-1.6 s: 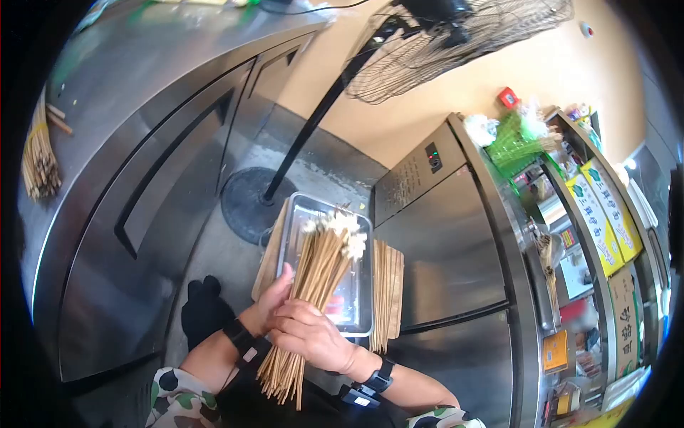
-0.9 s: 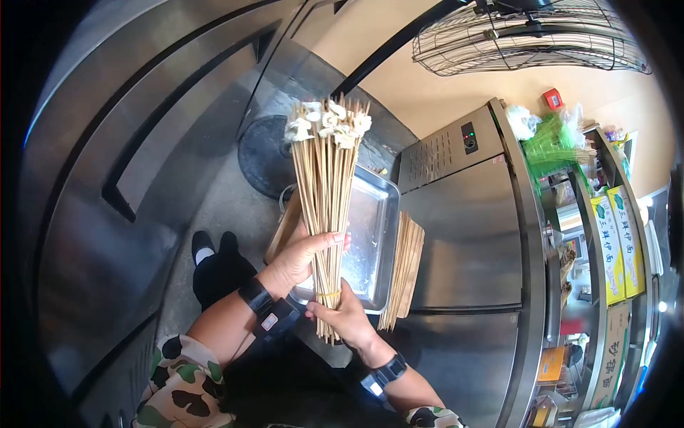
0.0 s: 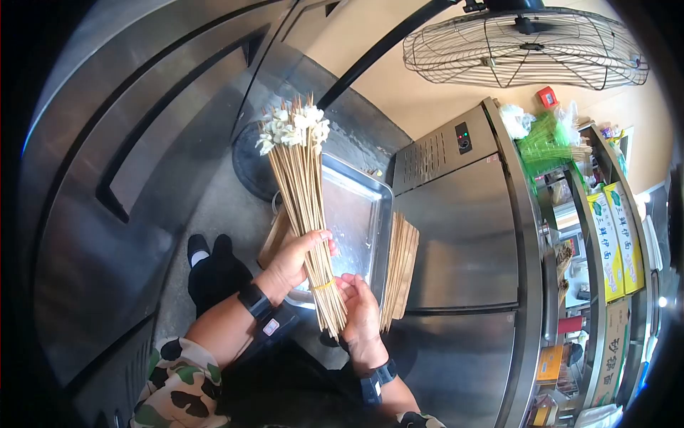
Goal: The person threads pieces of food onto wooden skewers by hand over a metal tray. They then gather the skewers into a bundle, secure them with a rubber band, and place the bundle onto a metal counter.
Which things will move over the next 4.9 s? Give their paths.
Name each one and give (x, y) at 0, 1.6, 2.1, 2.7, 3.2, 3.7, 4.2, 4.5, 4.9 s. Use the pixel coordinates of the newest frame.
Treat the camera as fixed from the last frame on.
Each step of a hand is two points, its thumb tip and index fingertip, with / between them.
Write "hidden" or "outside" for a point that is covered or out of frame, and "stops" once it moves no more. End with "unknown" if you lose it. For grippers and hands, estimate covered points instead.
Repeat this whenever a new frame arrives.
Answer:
thin bunch of bare wooden skewers: (395, 270) (395, 270) (401, 274) (404, 276) (402, 263) (401, 264) (396, 260) (399, 261) (449, 246)

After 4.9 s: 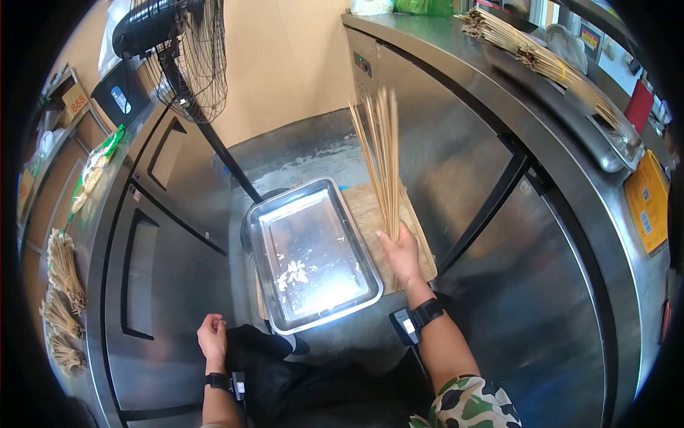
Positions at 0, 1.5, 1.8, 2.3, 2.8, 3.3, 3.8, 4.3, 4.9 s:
thin bunch of bare wooden skewers: (385, 177) (247, 264) (260, 260) (248, 265) (253, 264) (260, 263) (260, 263) (257, 260) (267, 257)
thick bunch of bare wooden skewers: (524, 45) (524, 45) (524, 45) (532, 51) (515, 40) (505, 45) (493, 38) (406, 28) (289, 241)
left hand: (219, 322)/(220, 319) (274, 285)/(286, 296) (274, 289)/(278, 298) (247, 280)/(249, 288) (255, 281)/(255, 283) (259, 283)/(259, 284) (259, 279)/(260, 280) (254, 277)/(254, 277) (254, 284)/(259, 283)
right hand: (379, 232)/(381, 233) (324, 334)/(306, 336) (333, 336)/(331, 335) (521, 29)/(531, 39) (478, 39)/(517, 42) (487, 3)/(458, 35) outside/(431, 12) (255, 141)/(279, 116) (257, 300)/(262, 288)

